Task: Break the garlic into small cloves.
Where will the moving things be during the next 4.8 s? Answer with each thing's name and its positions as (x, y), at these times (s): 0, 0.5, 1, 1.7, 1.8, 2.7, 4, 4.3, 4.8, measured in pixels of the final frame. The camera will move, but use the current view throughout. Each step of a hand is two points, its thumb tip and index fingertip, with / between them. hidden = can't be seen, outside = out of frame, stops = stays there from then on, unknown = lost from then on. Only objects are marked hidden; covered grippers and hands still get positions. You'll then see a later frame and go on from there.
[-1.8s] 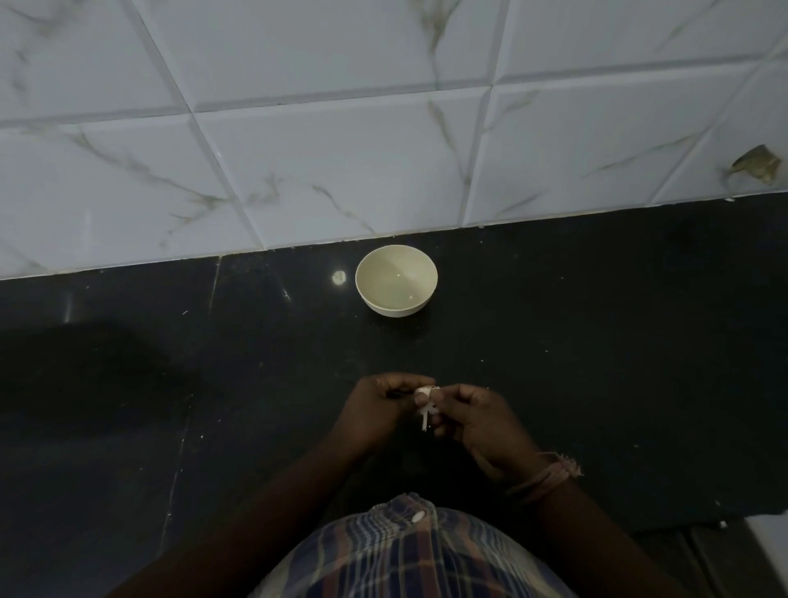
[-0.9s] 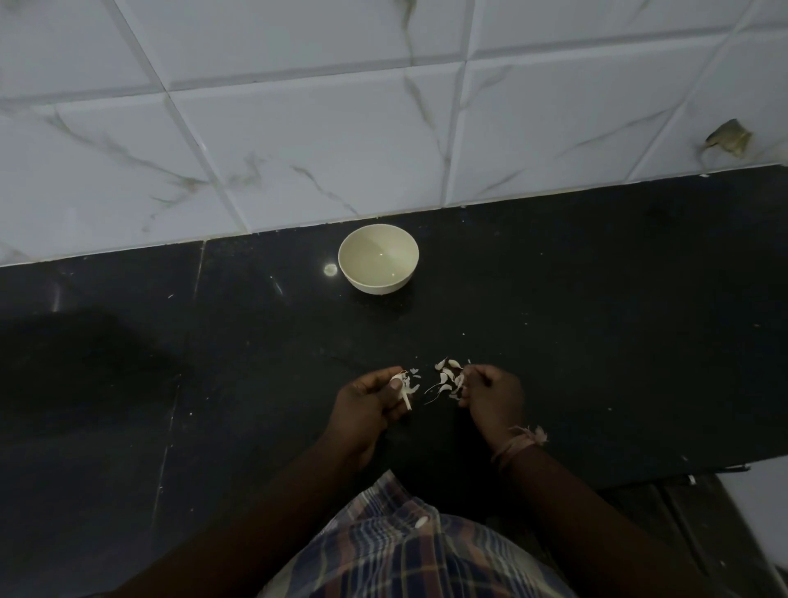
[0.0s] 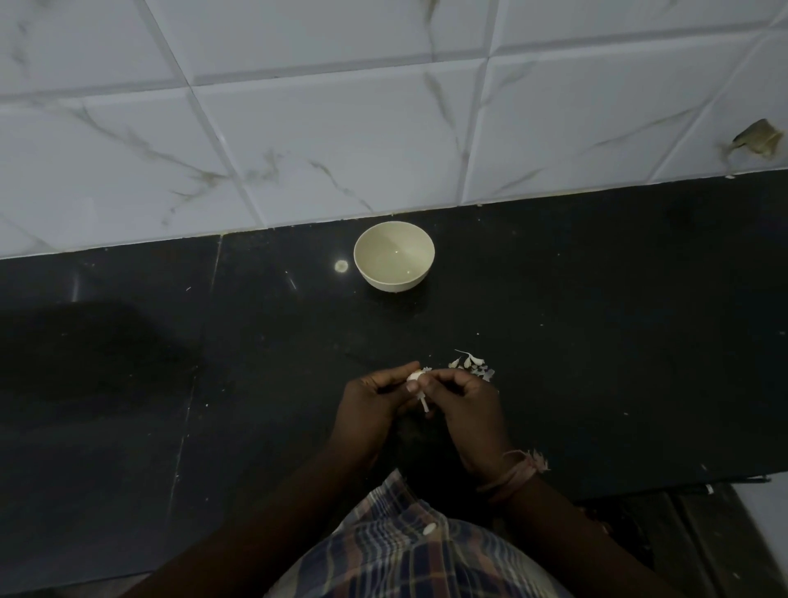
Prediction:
garlic bulb with stem: (419, 380) (416, 370) (416, 371) (407, 402) (402, 401) (416, 384) (401, 375) (403, 372) (381, 367)
left hand: (415, 387)/(418, 368) (411, 370)/(417, 356) (407, 368)/(418, 361) (405, 390)/(419, 381) (414, 383)/(428, 384) (411, 388)/(415, 376) (390, 378)/(407, 373) (395, 376)/(404, 364) (371, 365)/(378, 356)
right hand: (424, 379)/(419, 378) (422, 363)/(413, 364) (440, 360)/(422, 368) (437, 390)/(431, 381) (431, 390)/(426, 384) (457, 395)/(450, 391) (411, 376)/(406, 369) (415, 369)/(409, 376) (418, 360)/(408, 351)

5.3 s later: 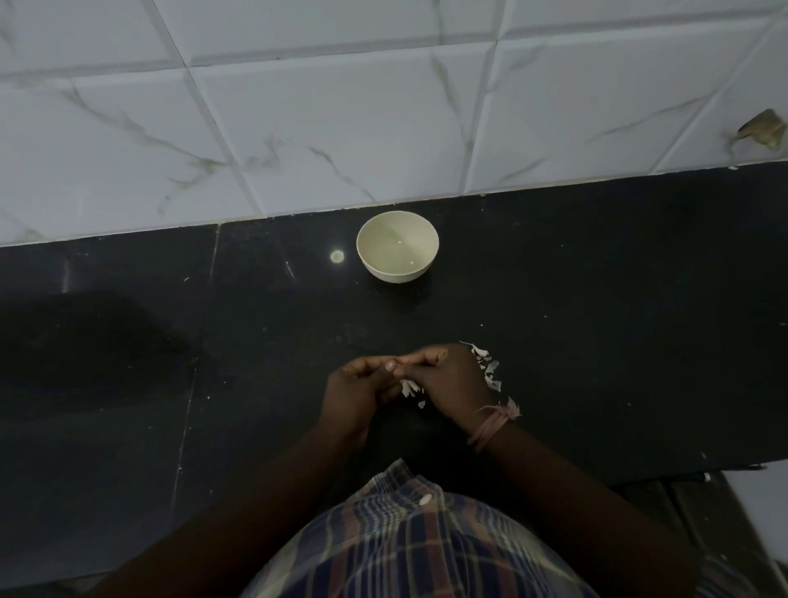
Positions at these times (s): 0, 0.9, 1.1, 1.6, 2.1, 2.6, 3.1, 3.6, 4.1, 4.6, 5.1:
garlic bulb with stem: (392, 367) (392, 368) (396, 371) (394, 376) (398, 371) (396, 368) (383, 374) (384, 365) (389, 364) (394, 363) (411, 359)
left hand: (390, 368)/(397, 366) (382, 369)/(391, 362) (392, 374)/(394, 364) (390, 377)/(391, 358) (387, 371)/(394, 364) (390, 371)/(400, 362) (381, 376)/(393, 368) (378, 375)/(392, 367) (386, 377)/(397, 368) (394, 370)/(408, 365) (409, 361)/(415, 356)
right hand: (396, 369)/(398, 363) (397, 372)/(395, 356) (400, 379)/(394, 371) (404, 382)/(396, 380) (408, 374)/(404, 379) (398, 364)/(398, 359) (414, 363)/(406, 366) (386, 373)/(387, 368) (395, 366)/(392, 370) (409, 359)/(400, 368) (438, 378)/(421, 362)

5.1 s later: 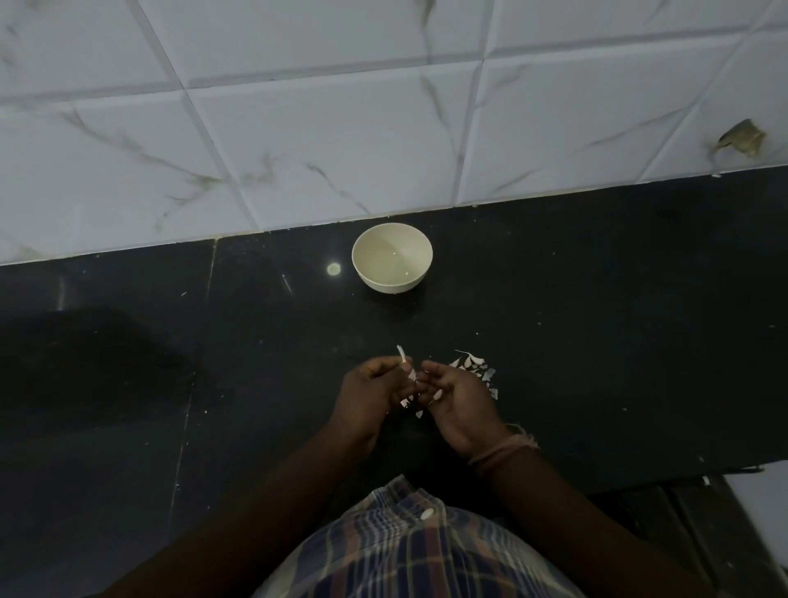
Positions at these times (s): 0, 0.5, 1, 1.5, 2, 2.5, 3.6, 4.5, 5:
garlic bulb with stem: (408, 367) (399, 381) (405, 379) (398, 379) (401, 370) (400, 384) (398, 374) (399, 386) (391, 375)
left hand: (405, 369)/(411, 364) (403, 393)/(404, 384) (402, 390)/(414, 382) (399, 386)/(408, 383) (397, 371)/(410, 366) (402, 378)/(406, 380) (398, 381)/(408, 374) (400, 386)/(403, 382) (395, 376)/(404, 371)
right hand: (434, 386)/(418, 370) (479, 366)/(476, 351) (409, 390)/(411, 385) (405, 386)/(404, 385) (418, 364)/(410, 373) (482, 369)/(475, 367) (411, 378)/(405, 381) (445, 363)/(448, 363) (405, 379)/(402, 378)

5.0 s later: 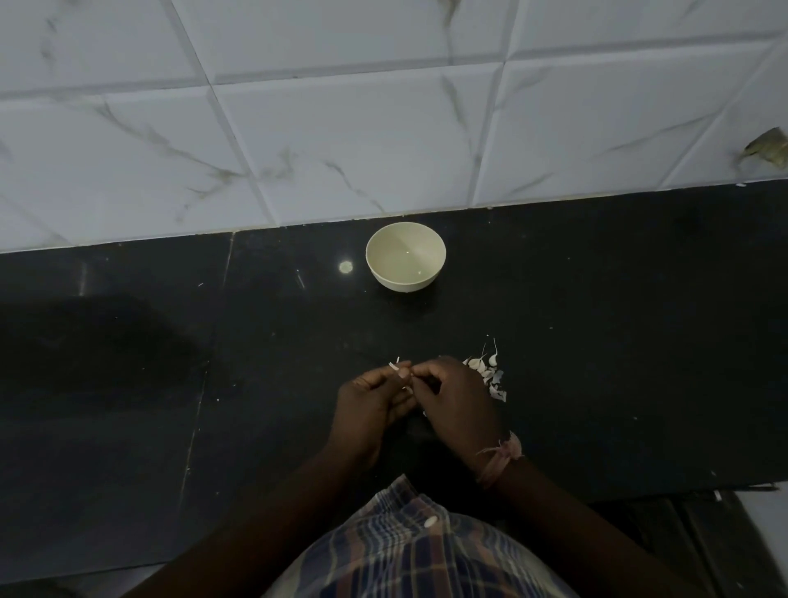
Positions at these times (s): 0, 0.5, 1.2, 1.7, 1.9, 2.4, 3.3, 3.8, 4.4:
garlic bulb with stem: (400, 372) (398, 364) (401, 374) (406, 369) (407, 369) (410, 369) (418, 385) (403, 381) (416, 379)
left hand: (404, 373)/(413, 369) (404, 366)/(414, 367) (400, 370)/(410, 372) (411, 379)/(417, 379) (411, 382)/(419, 376) (409, 384)/(422, 385) (414, 380)/(425, 397) (395, 374)/(411, 391) (416, 390)/(421, 383)
right hand: (414, 377)/(410, 376) (411, 371)/(406, 368) (410, 378)/(408, 375) (420, 380)/(418, 376) (416, 380)/(416, 378) (413, 370)/(410, 364) (423, 375)/(422, 374) (405, 375)/(400, 372) (479, 362)/(488, 357)

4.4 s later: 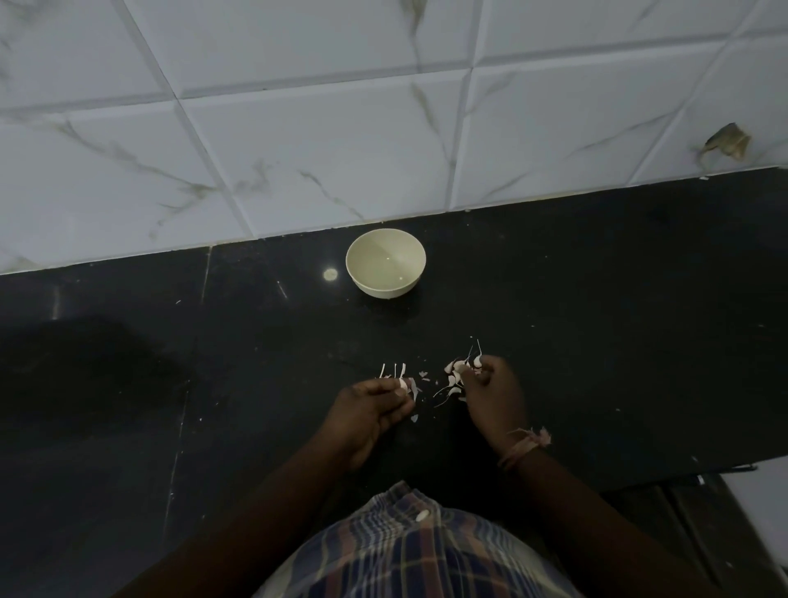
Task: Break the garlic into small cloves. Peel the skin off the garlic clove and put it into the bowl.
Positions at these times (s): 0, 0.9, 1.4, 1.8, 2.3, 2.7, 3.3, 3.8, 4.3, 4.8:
pile of papery garlic skins: (411, 387) (411, 387) (411, 387) (402, 390) (378, 374) (376, 366) (368, 384) (382, 375) (380, 376) hidden
left hand: (403, 396)/(408, 389) (399, 412)/(400, 402) (394, 394)/(401, 382) (372, 400)/(375, 382) (365, 379)/(372, 365) (372, 377)/(382, 353) (358, 392)/(374, 379) (381, 372)/(398, 363) (384, 380)/(403, 364) (421, 370)/(434, 361)
right hand: (465, 364)/(473, 359) (434, 403)/(428, 399) (476, 387)/(478, 373) (403, 414)/(409, 386) (381, 380)/(381, 370) (378, 410)/(391, 366) (369, 409)/(380, 363) (465, 367)/(453, 368) (463, 366)/(460, 346) (431, 367)/(425, 359)

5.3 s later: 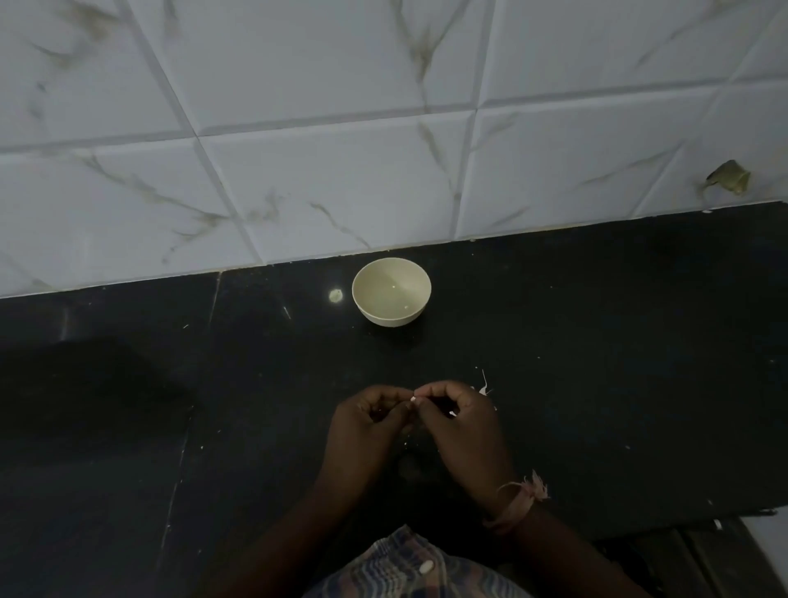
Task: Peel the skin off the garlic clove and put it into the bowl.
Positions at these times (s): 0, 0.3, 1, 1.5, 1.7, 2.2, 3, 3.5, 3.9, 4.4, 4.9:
small garlic clove: (412, 399) (409, 394) (400, 376) (404, 384) (404, 389) (395, 395) (391, 395) (394, 392) (398, 394) (406, 399) (409, 395)
left hand: (410, 405)/(416, 399) (405, 402)/(412, 394) (395, 385)/(401, 374) (397, 393)/(408, 384) (397, 396)/(409, 391) (390, 404)/(398, 391) (386, 402)/(394, 392) (389, 395)/(396, 394) (394, 400)/(400, 395) (402, 402)/(409, 397) (399, 399)/(409, 397)
right hand: (421, 399)/(417, 395) (415, 396)/(410, 393) (403, 382)/(397, 384) (409, 390)/(402, 393) (407, 393)/(400, 398) (401, 394)/(393, 401) (412, 415)/(411, 408) (400, 390)/(396, 390) (401, 396)/(398, 394) (409, 401)/(407, 402) (415, 392)/(409, 405)

